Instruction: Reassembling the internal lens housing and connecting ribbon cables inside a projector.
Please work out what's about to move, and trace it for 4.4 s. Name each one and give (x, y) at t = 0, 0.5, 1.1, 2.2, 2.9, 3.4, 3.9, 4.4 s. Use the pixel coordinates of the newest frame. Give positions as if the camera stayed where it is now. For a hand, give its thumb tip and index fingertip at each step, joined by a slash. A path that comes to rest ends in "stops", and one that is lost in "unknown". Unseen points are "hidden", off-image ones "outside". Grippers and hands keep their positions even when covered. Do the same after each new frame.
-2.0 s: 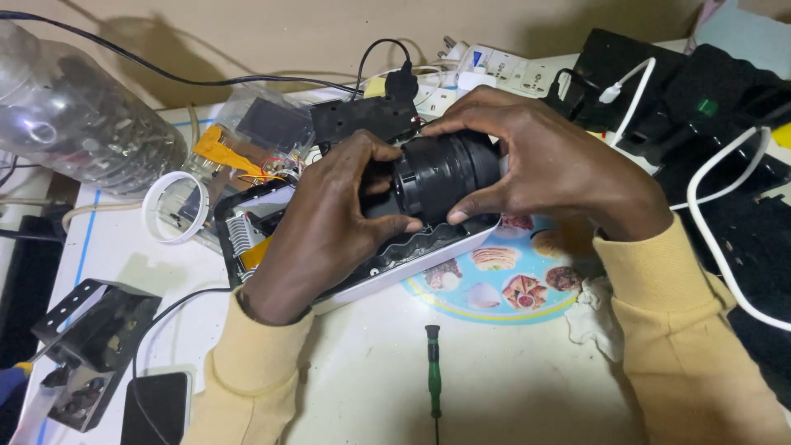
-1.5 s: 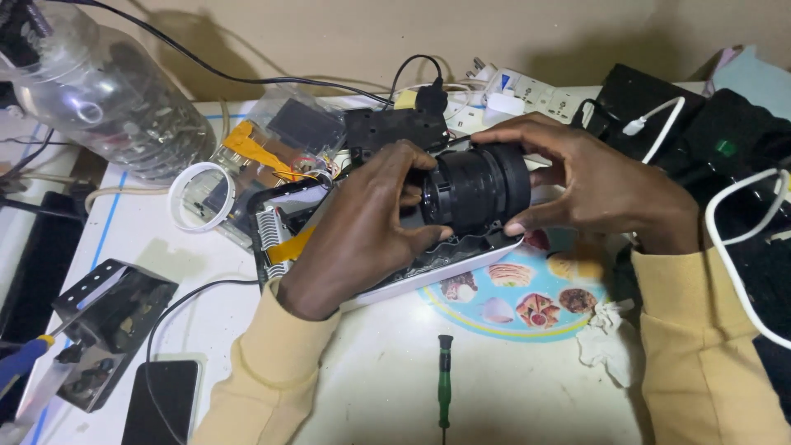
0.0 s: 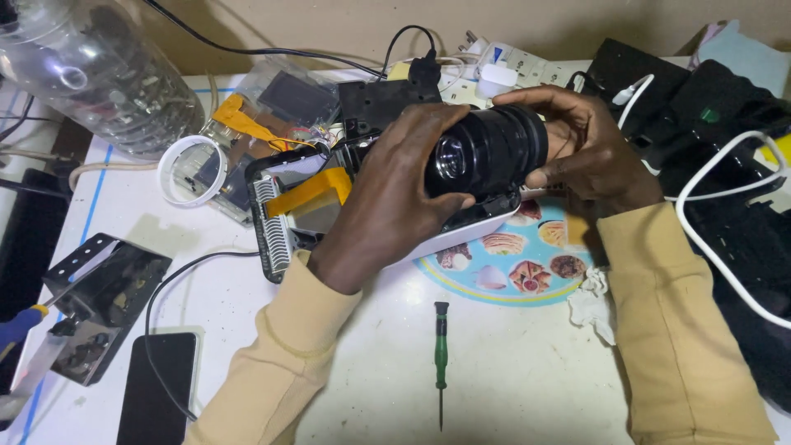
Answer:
black plastic focus ring: (477, 153) (491, 156) (487, 155) (493, 129) (444, 162) stops
left hand: (473, 204)/(468, 110) (478, 190)/(475, 85) (421, 193)/(443, 157) (436, 183)/(450, 91) (401, 131)/(409, 79) (411, 141)/(413, 96) (411, 139)/(410, 95) (410, 141)/(405, 94)
right hand: (533, 188)/(500, 107) (504, 202)/(494, 105) (521, 167)/(508, 92) (477, 188)/(492, 82) (456, 209)/(427, 115) (459, 202)/(437, 110) (467, 199)/(433, 116) (471, 198)/(432, 113)

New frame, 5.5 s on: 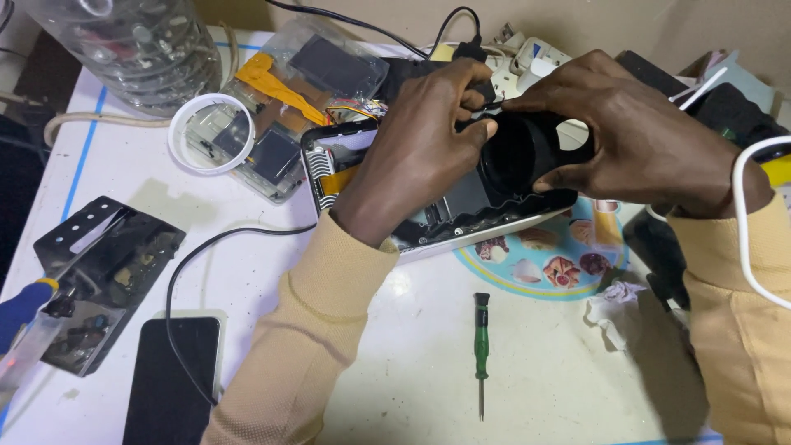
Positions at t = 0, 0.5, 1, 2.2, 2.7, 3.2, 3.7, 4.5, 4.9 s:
black plastic focus ring: (519, 153) (535, 137) (577, 128) (577, 144) (584, 203) (676, 109) (768, 42) outside (761, 34)
left hand: (494, 126)/(495, 76) (473, 119)/(496, 77) (507, 103)/(537, 72) (449, 61)/(485, 16) (448, 59)/(478, 13) (452, 62)/(478, 14) (597, 134)/(601, 80) (583, 170)/(573, 93) (569, 169)/(549, 100)
right hand: (541, 190)/(506, 105) (555, 184)/(532, 87) (597, 181)/(618, 69) (588, 190)/(623, 83) (616, 219)/(651, 155) (669, 184)/(764, 37) (759, 99)/outside (781, 91)/outside (745, 89)/outside

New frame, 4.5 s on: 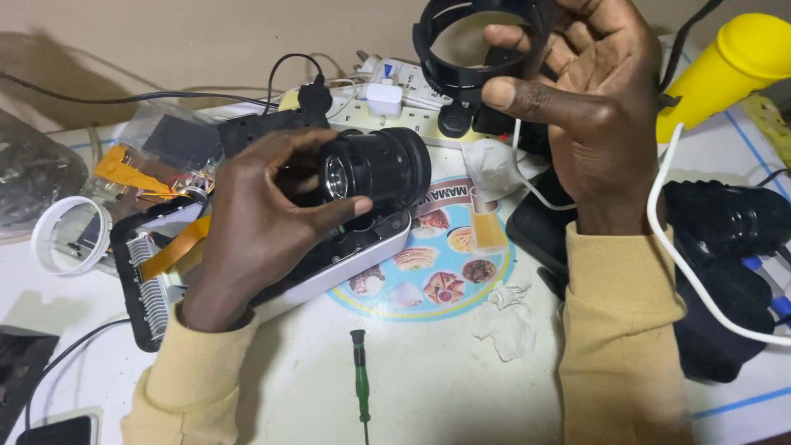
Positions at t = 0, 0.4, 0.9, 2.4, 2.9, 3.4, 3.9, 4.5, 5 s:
black lens barrel: (376, 169) (367, 170) (366, 177) (361, 180) stops
black plastic focus ring: (484, 40) (463, 40) (432, 71) (404, 64) (371, 79) (347, 88) (351, 94) (353, 93) (432, 111)
left hand: (367, 203)/(337, 131) (348, 207)/(314, 145) (344, 221)/(307, 160) (324, 224)/(302, 164) (320, 226)/(301, 166) (326, 230)/(296, 175) (318, 229)/(296, 171) (312, 229)/(297, 167) (314, 226)/(295, 165)
right hand: (494, 92)/(542, 1) (468, 96)/outside (426, 116)/(462, 17) (423, 95)/(437, 28) (396, 93)/(392, 54) (375, 104)/(371, 58) (377, 116)/(373, 58) (377, 113)/(379, 62) (440, 138)/(468, 102)

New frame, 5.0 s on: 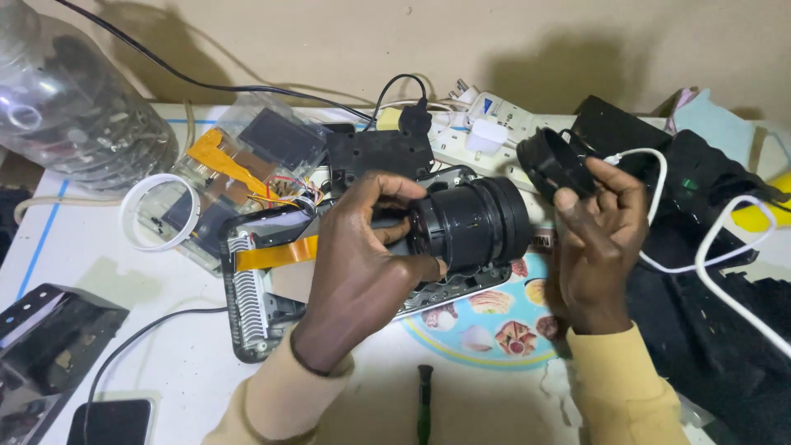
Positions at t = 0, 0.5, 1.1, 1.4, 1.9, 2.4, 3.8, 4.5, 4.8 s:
black lens barrel: (470, 225) (473, 228) (477, 230) (477, 229) (477, 231) (483, 228) stops
black plastic focus ring: (556, 167) (533, 238) stops
left hand: (435, 266)/(425, 200) (441, 271)/(427, 201) (442, 262)/(437, 201) (441, 256)/(439, 201) (439, 257)/(439, 200) (464, 265)/(445, 200) (478, 292)/(459, 197) (479, 288)/(452, 194) (482, 286)/(455, 194)
right hand: (563, 197)/(594, 165) (531, 263)/(560, 199) (498, 282)/(493, 181) (494, 284)/(492, 182) (497, 285)/(495, 182) (509, 260)/(493, 180) (509, 266)/(497, 187) (503, 266)/(495, 185) (508, 262)/(493, 179)

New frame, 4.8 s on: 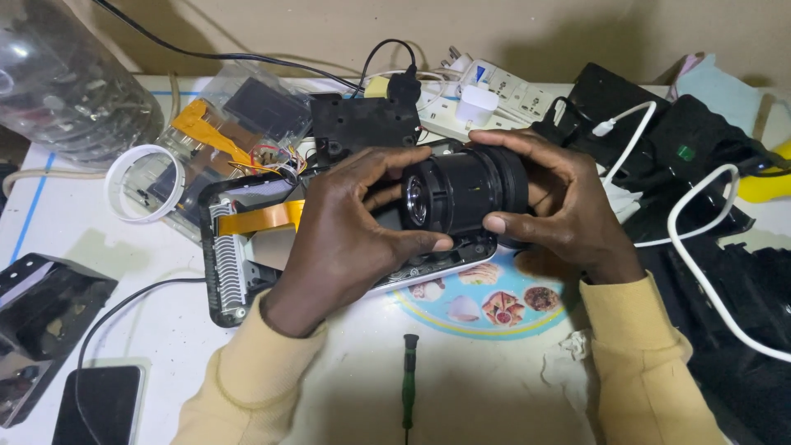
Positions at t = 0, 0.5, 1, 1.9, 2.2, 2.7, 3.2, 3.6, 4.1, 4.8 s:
black lens barrel: (465, 189) (465, 184) (468, 197) (468, 210) (471, 226) (497, 295) (501, 307) (483, 311) (452, 255) (463, 223)
open projector housing with orange ribbon cable: (346, 239) (346, 239) (346, 239) (350, 245) (351, 251) (350, 293) (354, 304) (345, 339) (341, 300) (339, 287)
black plastic cover plate: (363, 124) (363, 124) (363, 124) (363, 124) (363, 124) (351, 139) (348, 169) (348, 191) (359, 175) (349, 167)
left hand: (458, 245)/(432, 153) (448, 215)/(426, 140) (449, 239)/(438, 150) (264, 205)/(212, 160) (212, 213)/(216, 194) (183, 291)/(174, 246) (210, 295)/(176, 260) (189, 329)/(176, 282) (209, 270)/(204, 238) (461, 276)/(418, 172)
right hand: (486, 222)/(473, 139) (496, 194)/(496, 137) (494, 241)/(495, 143) (487, 264)/(496, 162) (482, 283)/(498, 175) (501, 327)/(550, 264) (501, 344)/(553, 276) (496, 360)/(511, 257) (471, 307)/(469, 199) (496, 263)/(495, 164)

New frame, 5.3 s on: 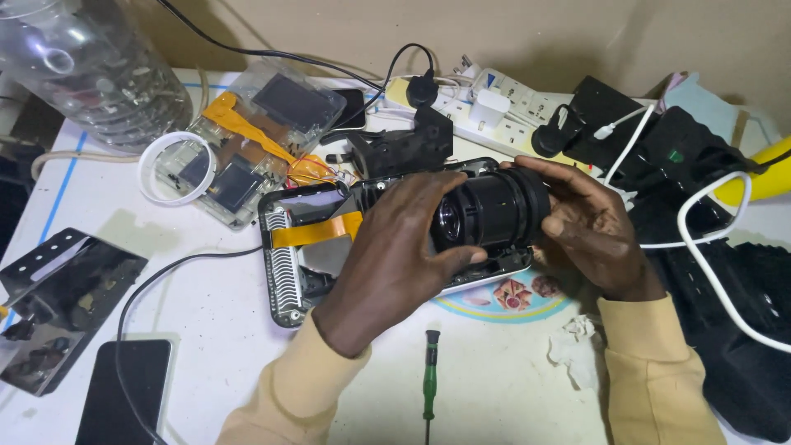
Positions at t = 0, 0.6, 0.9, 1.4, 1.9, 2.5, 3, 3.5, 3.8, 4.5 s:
black lens barrel: (491, 210) (503, 210) (504, 211) (483, 210) (483, 210) (502, 208) (500, 211) (508, 209) (516, 208) (507, 203)
black plastic focus ring: hidden hidden (558, 205) (572, 168) (523, 175) (438, 167) (403, 168) (447, 188) (454, 201) (485, 204)
left hand: (483, 259)/(466, 178) (476, 251)/(474, 179) (472, 251)/(470, 171) (479, 250)/(464, 119) (520, 236)/(494, 91) (426, 217)/(421, 85) (353, 195)/(411, 84) (433, 221)/(441, 135) (454, 240)/(443, 156) (494, 247)/(464, 158)
right hand: (546, 222)/(521, 161) (528, 246)/(541, 166) (541, 238)/(547, 164) (591, 228)/(604, 111) (551, 198)/(538, 109) (520, 250)/(514, 162) (517, 253)/(511, 164) (519, 255)/(522, 168) stops

